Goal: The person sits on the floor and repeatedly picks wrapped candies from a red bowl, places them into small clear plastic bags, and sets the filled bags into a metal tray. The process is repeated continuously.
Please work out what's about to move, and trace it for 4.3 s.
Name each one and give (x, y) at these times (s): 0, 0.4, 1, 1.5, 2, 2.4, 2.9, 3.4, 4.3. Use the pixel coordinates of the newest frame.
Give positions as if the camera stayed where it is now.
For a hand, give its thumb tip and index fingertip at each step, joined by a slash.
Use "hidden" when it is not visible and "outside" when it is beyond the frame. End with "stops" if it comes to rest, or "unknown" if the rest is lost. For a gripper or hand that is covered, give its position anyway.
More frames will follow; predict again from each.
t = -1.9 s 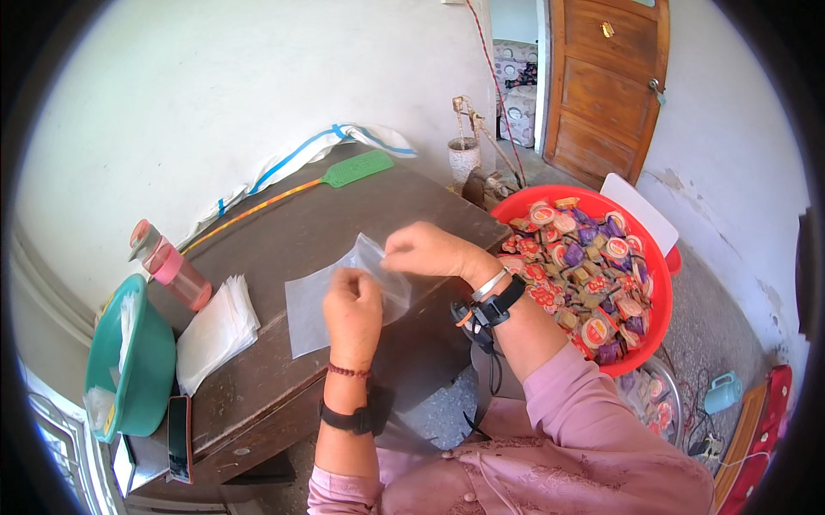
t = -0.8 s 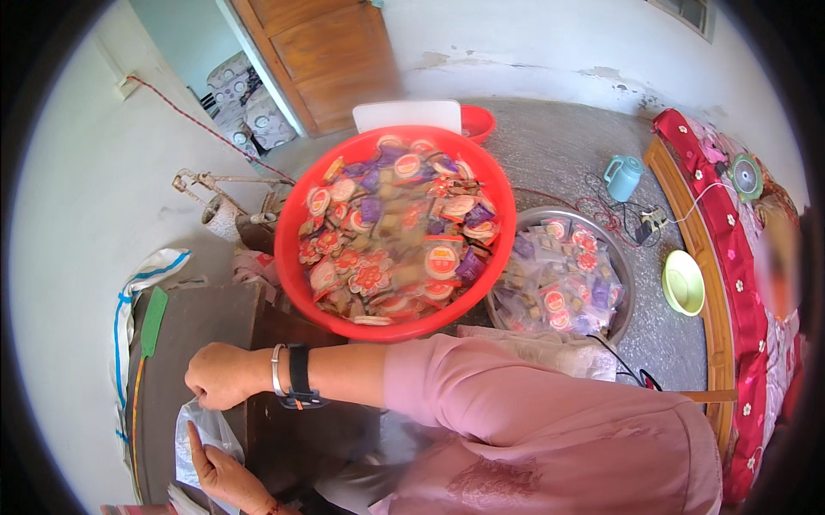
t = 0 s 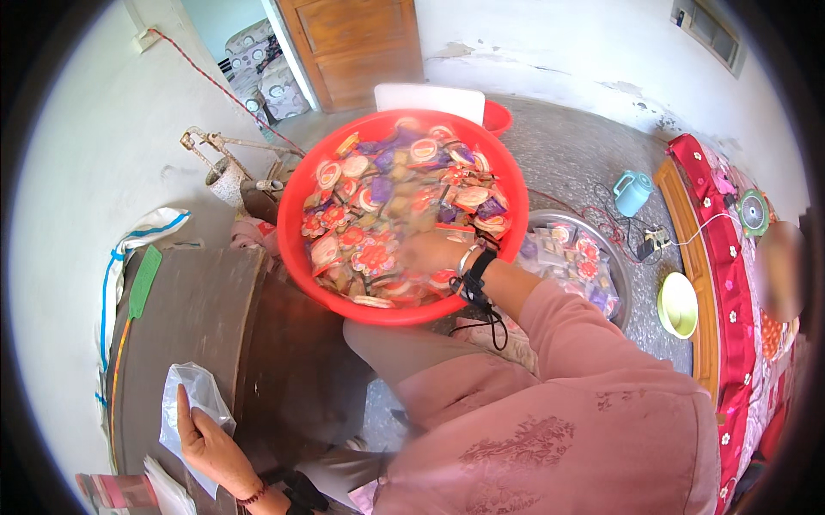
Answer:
yellow wrapped candy: hidden (404, 239) (227, 366) (222, 374) (216, 382) (196, 391) (192, 395) (181, 397) (177, 405)
left hand: (191, 413)/(176, 388) (203, 404)/(187, 379) (204, 398)/(195, 379) (211, 393)/(207, 376) (202, 403)/(198, 389) (211, 398)/(206, 385) (222, 404)/(208, 397) (210, 404)/(200, 397) (210, 409)/(210, 411)
right hand: (408, 262)/(410, 259) (403, 257)/(398, 239) (224, 364)/(220, 349) (215, 363)/(209, 348) (215, 371)/(212, 356) (213, 375)/(217, 352) (207, 370)/(221, 353) (213, 371)/(221, 354) (201, 373)/(207, 367)

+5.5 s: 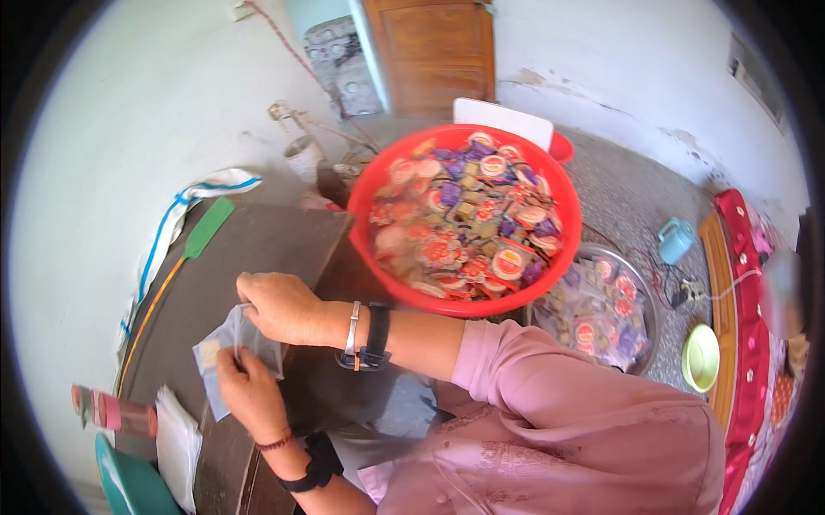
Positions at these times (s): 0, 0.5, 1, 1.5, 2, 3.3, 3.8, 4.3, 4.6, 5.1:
yellow wrapped candy: hidden hidden hidden (352, 244) (282, 325) (250, 326) (240, 330) stops
left hand: (241, 348)/(244, 357) (246, 344)/(241, 347) (251, 350)/(243, 345) (265, 346)/(256, 339) (268, 343)/(261, 335) (269, 343)/(263, 332) (240, 368)/(237, 359) (246, 367)/(236, 354) (237, 373)/(227, 362) (237, 367)/(229, 357)
right hand: (249, 306)/(254, 301) (451, 227)/(455, 218) (485, 240)/(491, 235) (362, 251)/(353, 246) (295, 333)/(272, 319) (268, 307)/(259, 293) (259, 327)/(250, 295) (257, 327)/(254, 297) stops

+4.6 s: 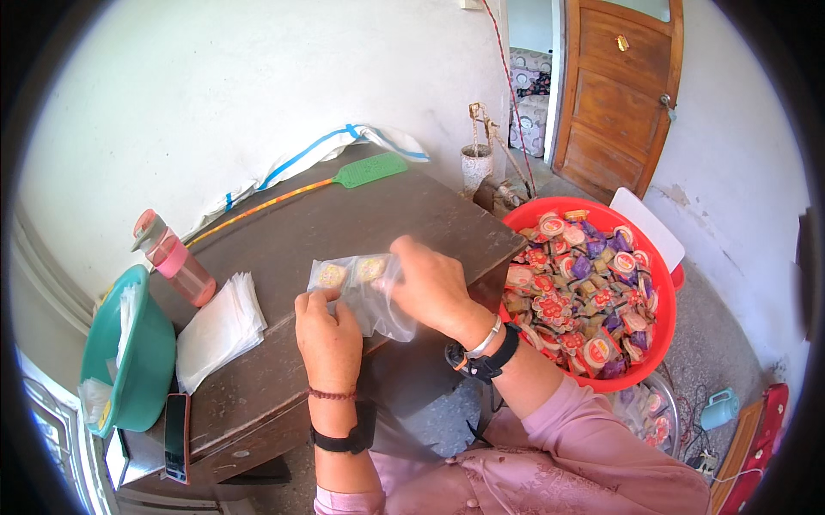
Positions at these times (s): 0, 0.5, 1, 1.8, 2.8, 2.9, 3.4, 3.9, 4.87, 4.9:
left hand: (339, 306)/(333, 292) (343, 302)/(338, 289) (337, 302)/(337, 292) (398, 320)/(374, 317) (361, 310)/(352, 321) (362, 309)/(351, 320) (362, 309)/(351, 321) (366, 313)/(359, 324) (396, 311)/(389, 317) (396, 311)/(390, 317)
right hand: (383, 281)/(400, 254) (381, 280)/(398, 256) (382, 280)/(400, 256) (390, 270)/(394, 250) (620, 342)/(622, 337) (616, 360)/(620, 360) (607, 333)/(606, 331) (572, 329)/(580, 333) (431, 298)/(432, 286) (428, 300)/(429, 288)

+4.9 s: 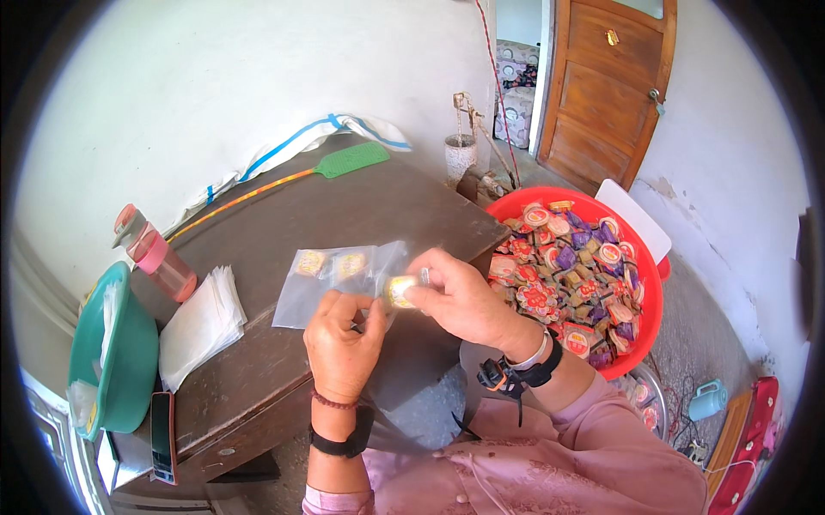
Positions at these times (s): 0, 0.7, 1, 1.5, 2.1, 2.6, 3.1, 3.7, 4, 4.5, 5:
yellow wrapped candy: (401, 291) (363, 293) (339, 300) (320, 305) (296, 300) (307, 299) (302, 300) (301, 302) stops
yellow wrapped candy: hidden hidden hidden hidden hidden hidden hidden hidden hidden (525, 273) (394, 302)
left hand: (377, 303)/(370, 309) (384, 309)/(378, 307) (385, 308)/(380, 307) (382, 307)/(377, 308) (378, 309)/(373, 310) (355, 303)/(352, 309) (355, 300)/(348, 307) (356, 301)/(351, 310) (371, 307)/(367, 309) (377, 311)/(373, 314) (372, 309)/(367, 310)
right hand: (409, 291)/(410, 279) (403, 277)/(388, 273) (393, 269)/(372, 277) (373, 272)/(343, 282) (346, 262)/(320, 279) (379, 293)/(361, 306) (566, 287)/(569, 286) (563, 322)/(569, 318) (565, 320)/(575, 319) (530, 282)/(525, 265) (408, 316)/(385, 291)

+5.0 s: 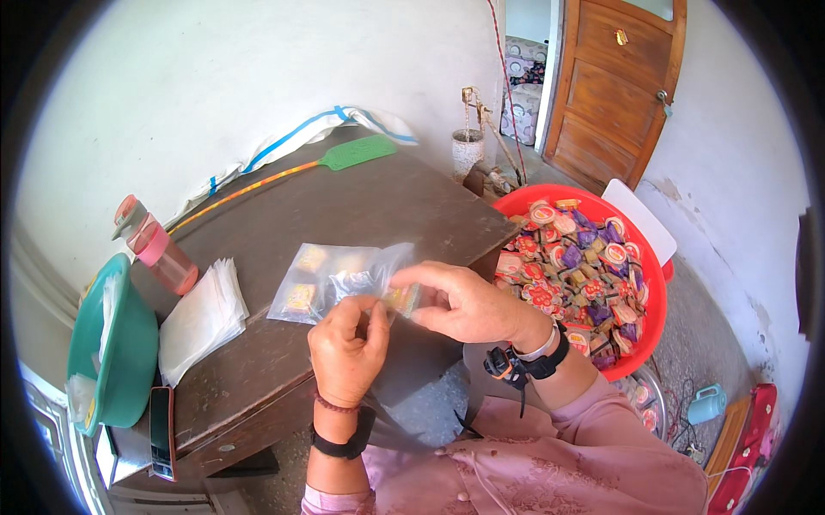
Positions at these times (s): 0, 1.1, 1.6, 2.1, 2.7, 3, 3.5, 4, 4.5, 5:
clear plastic bag: (339, 282) (331, 285) (339, 284) (357, 271) (345, 278) stops
yellow wrapped candy: (401, 299) (327, 301) (333, 295) (358, 293) (356, 295) (354, 296) (356, 293) (357, 291) (355, 289) (350, 291)
left hand: (379, 305)/(373, 306) (380, 311)/(379, 308) (331, 298)/(320, 288) (337, 282)/(333, 258) (319, 298)/(315, 267) (315, 298)/(315, 275) (322, 299)/(333, 280) (334, 299)/(338, 275) (343, 310)/(340, 281) (355, 306)/(343, 281)
right hand: (415, 313)/(392, 287) (392, 306)/(359, 293) (392, 281)/(384, 271) (367, 264)/(344, 242) (372, 269)/(355, 243) (372, 263)/(368, 249) (374, 264)/(359, 235) (373, 267)/(363, 243) (386, 265)/(371, 248) (380, 276)/(361, 256)

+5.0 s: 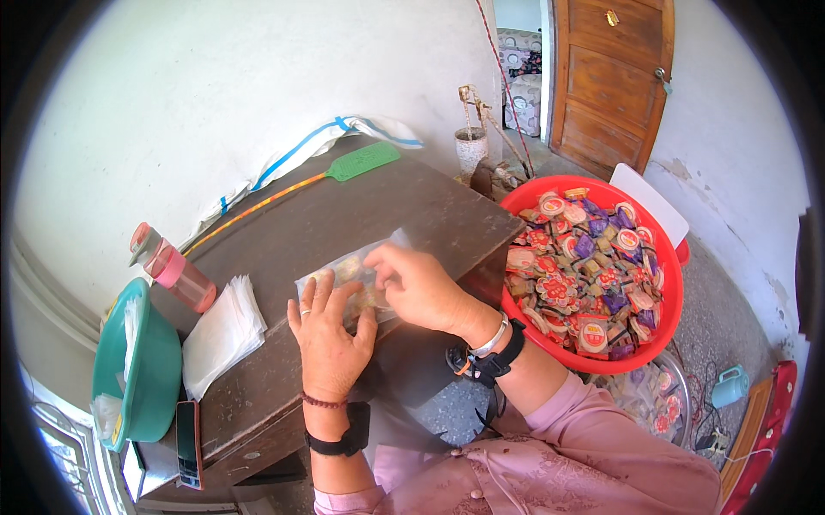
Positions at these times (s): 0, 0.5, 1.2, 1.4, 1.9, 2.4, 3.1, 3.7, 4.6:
left hand: (369, 311)/(356, 288) (374, 310)/(356, 289) (364, 313)/(353, 278) (351, 300)/(343, 274) (317, 302)/(312, 282) (331, 290)/(323, 269) (313, 294)/(310, 278) (341, 307)/(327, 275) (377, 292)/(363, 267)
right hand: (391, 281)/(372, 263) (395, 278)/(380, 266) (392, 281)/(370, 260) (377, 281)/(365, 256) (406, 271)/(396, 249) (377, 269)/(367, 252) (402, 259)/(399, 241) (416, 260)/(408, 240) (413, 261)/(407, 239)

